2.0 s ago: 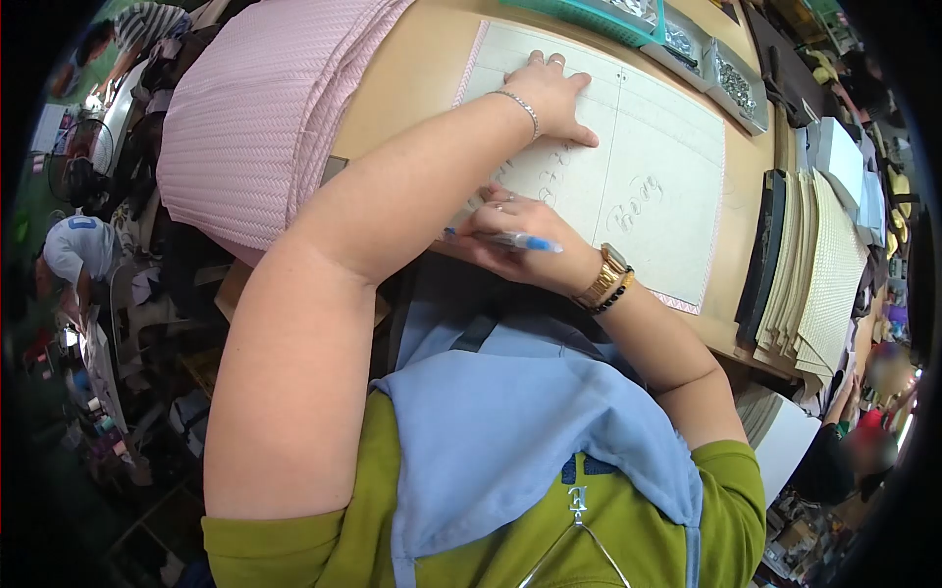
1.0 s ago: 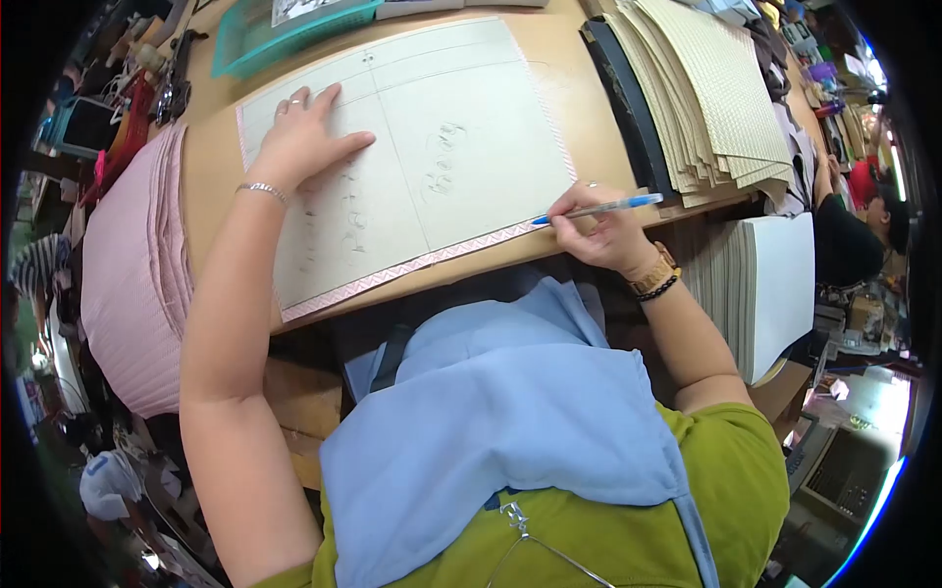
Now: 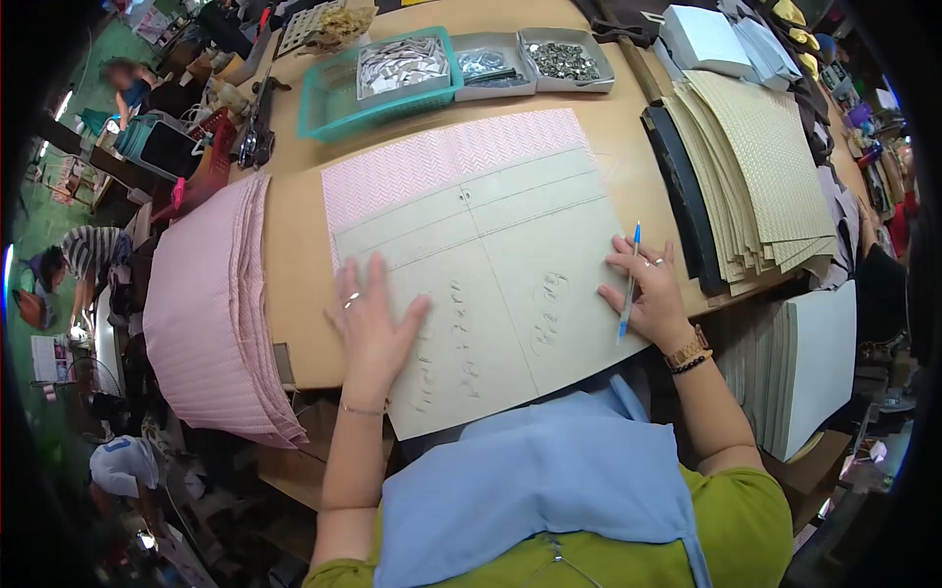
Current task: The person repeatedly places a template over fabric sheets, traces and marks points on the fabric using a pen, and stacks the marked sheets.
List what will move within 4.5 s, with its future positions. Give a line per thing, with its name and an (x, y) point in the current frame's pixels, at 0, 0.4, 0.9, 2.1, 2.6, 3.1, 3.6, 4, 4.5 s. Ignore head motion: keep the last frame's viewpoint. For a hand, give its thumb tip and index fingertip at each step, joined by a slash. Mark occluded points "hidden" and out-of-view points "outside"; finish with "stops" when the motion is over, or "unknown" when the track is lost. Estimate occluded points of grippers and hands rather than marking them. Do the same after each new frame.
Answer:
blue ballpoint pen: (630, 282) (616, 289) (608, 246) (717, 266) (805, 263) (827, 272) (834, 288) (833, 289) (835, 270)
pale cardboard template with handwriting: (493, 287) (475, 284) (364, 201) (453, 236) (643, 72) (695, 67) (738, 99) (728, 109) (708, 106)
pink woven fabric sheet: (449, 151) (449, 151) (543, 242) (755, 137) stops
pink woven fabric sheet: (199, 316) (199, 316) (199, 316) (199, 316) (200, 340) (343, 297) (420, 262) (440, 257) (462, 246)
left hand: (426, 303)/(378, 259) (368, 306)/(329, 274) (190, 356)/(192, 321) (265, 287)/(264, 251) (230, 315)/(201, 309) (366, 310)/(347, 250) (407, 315)/(345, 283) (427, 322)/(409, 243) (398, 276)/(351, 228)
right hand: (602, 295)/(611, 263) (587, 302)/(598, 268) (591, 243)/(595, 232) (675, 253)/(656, 210) (790, 206)/(776, 182) (821, 208)/(805, 182) (834, 218)/(823, 192) (833, 216)/(827, 191) (824, 204)/(813, 179)

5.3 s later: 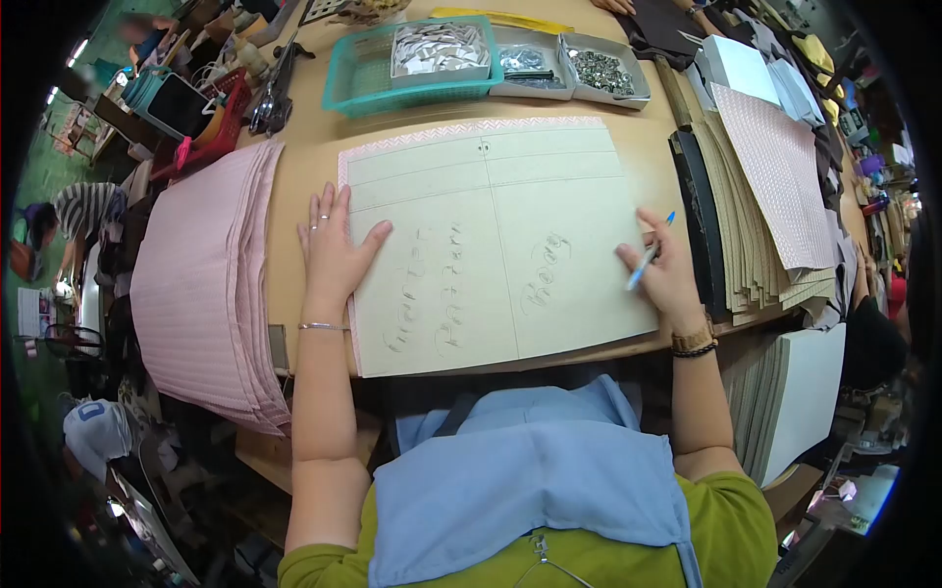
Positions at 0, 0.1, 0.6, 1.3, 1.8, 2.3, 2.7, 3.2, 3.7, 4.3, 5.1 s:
blue ballpoint pen: (649, 253) (646, 251) (632, 201) (622, 189) (622, 188) (624, 189) (625, 188) (624, 190) (620, 167) stops
left hand: (383, 224)/(345, 190) (385, 228)/(343, 190) (386, 220)/(341, 183) (382, 215)/(339, 180) (384, 215)/(341, 181) (386, 218)/(339, 184) (386, 218)/(340, 184) (385, 217)/(342, 182) (383, 217)/(341, 181) (382, 217)/(339, 180) (428, 220)/(403, 181)
right hand: (619, 250)/(635, 222) (614, 253)/(634, 218) (600, 209)/(614, 177) (593, 195)/(606, 164) (594, 197)/(608, 169) (593, 195)/(605, 166) (594, 195)/(605, 165) (594, 197)/(608, 169) (592, 178)/(605, 144) (585, 170)/(595, 144) (587, 171)/(597, 129)

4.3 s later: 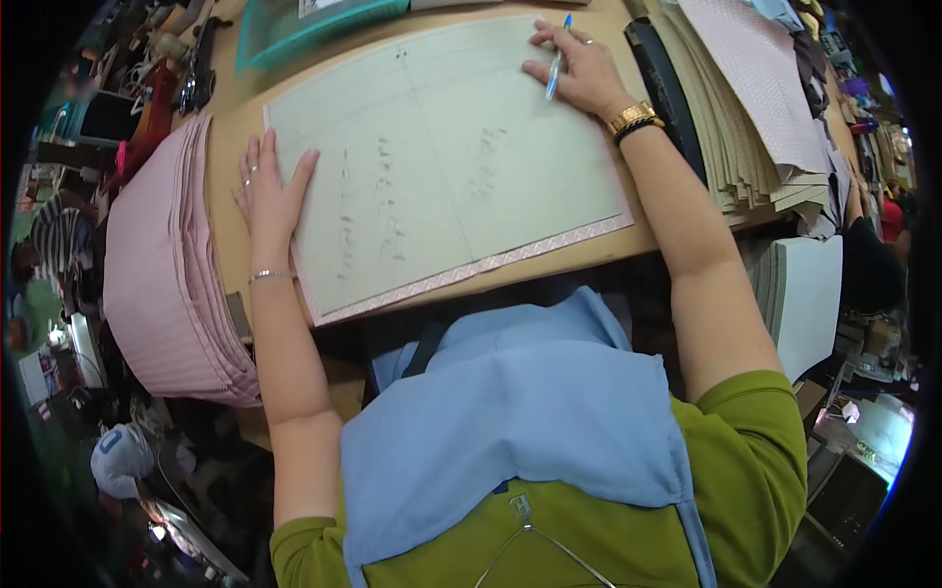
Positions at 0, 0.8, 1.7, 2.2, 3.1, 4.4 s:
blue ballpoint pen: (558, 59) (559, 59) (277, 68) (276, 70) (594, 6) outside
pale cardboard template with handwriting: (439, 165) (434, 155) (419, 149) (414, 153) (448, 142) (446, 143)
left hand: (313, 157)/(266, 132) (359, 148)/(328, 115) (369, 154)/(324, 119) (367, 153)/(320, 116) (538, 94)/(522, 35) (475, 84)/(445, 27)
right hand: (528, 67)/(537, 40) (529, 67)/(535, 24) (259, 98)/(268, 90) (256, 98)/(267, 92) (562, 4)/(561, 5) outside

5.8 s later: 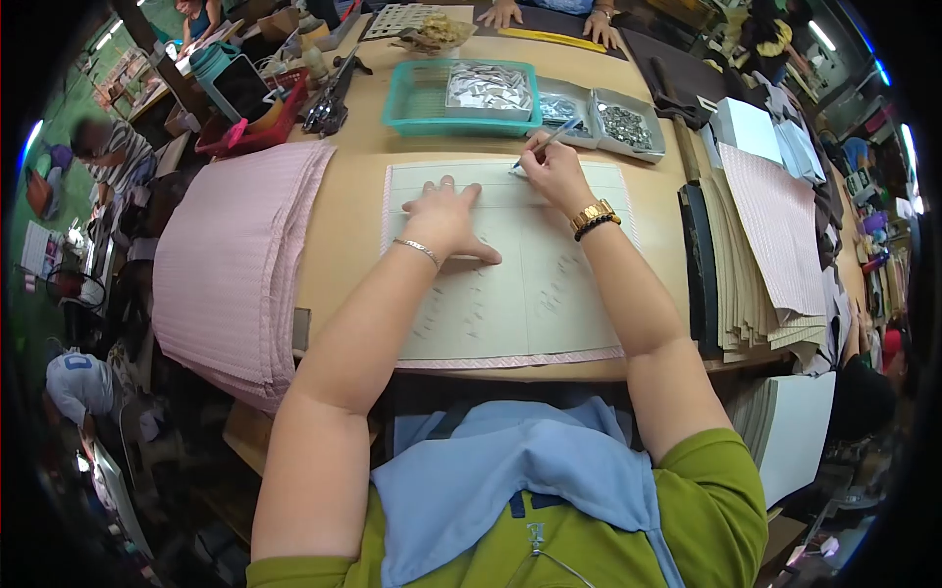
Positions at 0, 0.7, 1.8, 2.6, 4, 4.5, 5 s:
blue ballpoint pen: (545, 143) (545, 143) (442, 358) (683, 325) (643, 312) (645, 312) (650, 260)
pale cardboard template with handwriting: (515, 265) (514, 266) (516, 261) (520, 277) (521, 261) (500, 265) (359, 167)
pink woven fabric sheet: (515, 360) (515, 360) (515, 360) (515, 360) (515, 360) (614, 223) (526, 266)
left hand: (490, 267)/(472, 190) (491, 267)/(471, 189) (492, 263)/(474, 189) (491, 263)/(475, 186) (421, 278)/(390, 236) (370, 272)/(360, 240) (186, 296)/(196, 257)
right hand: (523, 154)/(526, 160) (523, 159)/(528, 163) (419, 368)/(408, 360) (647, 330)/(644, 328) (631, 311)/(641, 291) (627, 303)/(636, 287) (649, 260)/(651, 246)

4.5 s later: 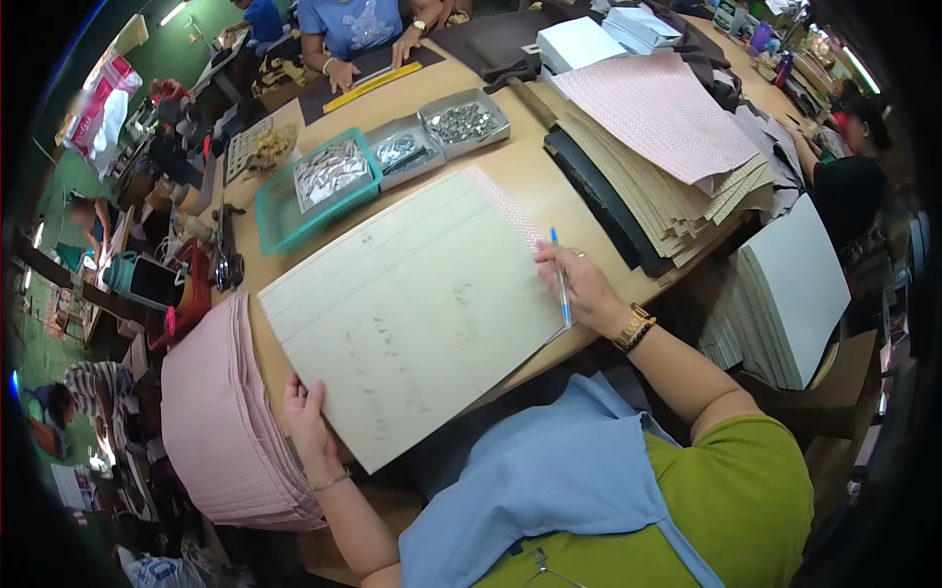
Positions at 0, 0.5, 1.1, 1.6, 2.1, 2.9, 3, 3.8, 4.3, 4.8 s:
blue ballpoint pen: (561, 278) (521, 236) (678, 130) (717, 146) (640, 224) (736, 197) (731, 193) (751, 196) (730, 182) (730, 185)
pale cardboard template with handwriting: (412, 316) (251, 312) (317, 288) (345, 313) (423, 266) (550, 102) (548, 102) (580, 95) (560, 104) (560, 117)
pink woven fabric sheet: (508, 210) (458, 300) (647, 93) (645, 114) stops
pink woven fabric sheet: (213, 419) (213, 419) (213, 419) (213, 419) (213, 419) (213, 429) (212, 430) (396, 327) (407, 318) (420, 315)
left hand: (316, 381)/(299, 359) (193, 467)/(186, 436) (222, 429)/(225, 396) (249, 421)/(244, 385) (248, 384)/(230, 371) (228, 373)/(219, 385) (226, 371)/(220, 383) (413, 381)/(377, 346) (443, 353)/(396, 325) (415, 364)/(361, 321)
right hand: (538, 281)/(538, 261) (521, 237)/(513, 224) (670, 125)/(690, 117) (708, 120)/(704, 105) (579, 229)/(568, 208) (687, 151)/(661, 137) (686, 150)/(661, 136) (709, 145)/(694, 129) (691, 138)/(671, 125) (686, 135)/(672, 123)

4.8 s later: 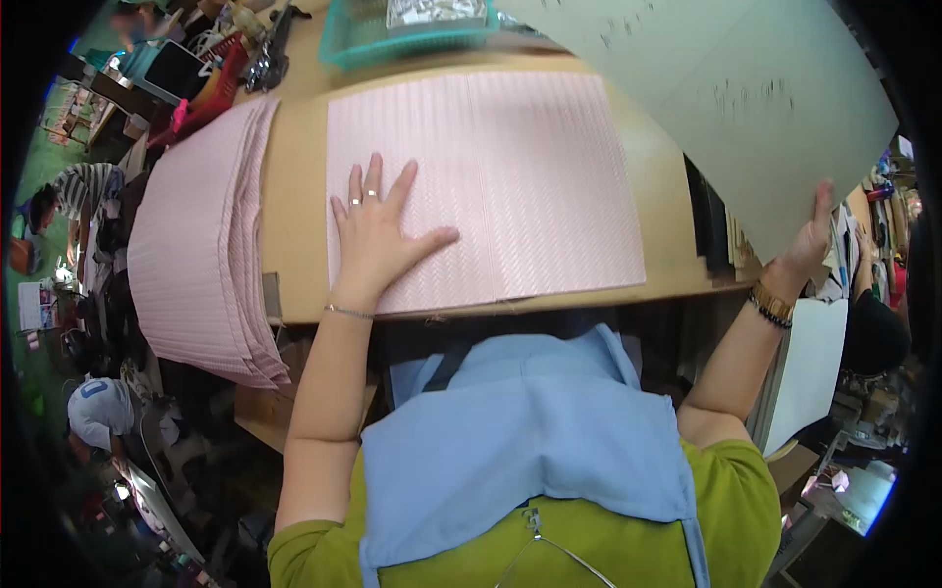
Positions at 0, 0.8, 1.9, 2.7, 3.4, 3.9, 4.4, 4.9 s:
blue ballpoint pen: (832, 253) (627, 174) (623, 132) (617, 128) stops
pale cardboard template with handwriting: (721, 81) (474, 204) (486, 180) (483, 174) (470, 174) (477, 177) stops
pink woven fabric sheet: (483, 188) (498, 319) stops
left hand: (450, 240)/(408, 167) (368, 180)/(320, 138) unknown
right hand: (825, 186)/(813, 164) (593, 180)/(614, 134) (592, 145)/(606, 107) (588, 138)/(602, 104) (591, 142)/(598, 106) (588, 140)/(599, 105) (587, 141)/(600, 110) (587, 139)/(600, 94)

